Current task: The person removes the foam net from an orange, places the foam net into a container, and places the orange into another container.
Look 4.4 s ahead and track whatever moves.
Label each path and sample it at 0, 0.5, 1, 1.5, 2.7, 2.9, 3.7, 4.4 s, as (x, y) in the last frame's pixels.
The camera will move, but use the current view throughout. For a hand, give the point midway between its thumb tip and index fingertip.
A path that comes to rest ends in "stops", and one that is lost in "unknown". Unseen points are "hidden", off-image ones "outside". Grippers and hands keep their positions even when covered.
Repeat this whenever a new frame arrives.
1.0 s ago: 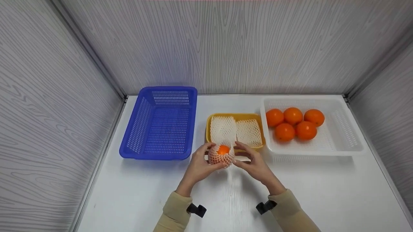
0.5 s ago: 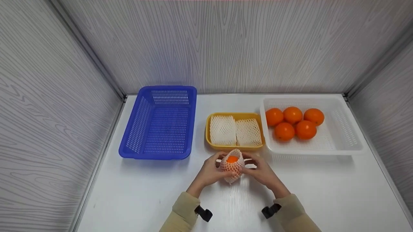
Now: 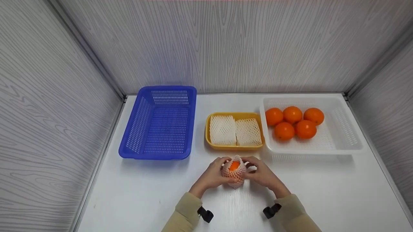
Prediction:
white foam net: (234, 173) (235, 174) (235, 174) (235, 174) (233, 172) (233, 169) (235, 163) (230, 155)
left hand: (232, 166) (231, 166) (231, 166) (232, 164) (229, 165) (229, 164) (225, 160) (223, 154)

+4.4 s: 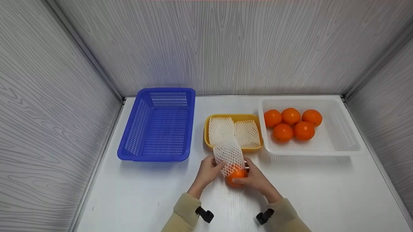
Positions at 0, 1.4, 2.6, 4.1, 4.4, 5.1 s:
orange: (236, 177) (238, 176) (238, 176) (283, 132) (296, 125) (321, 110)
white foam net: (229, 157) (246, 128) (243, 133) stops
left hand: (222, 156) (238, 125) (240, 140) (257, 146) (264, 151) (265, 153)
right hand: (232, 164) (234, 171) (235, 170) (282, 125) (293, 116) (320, 100)

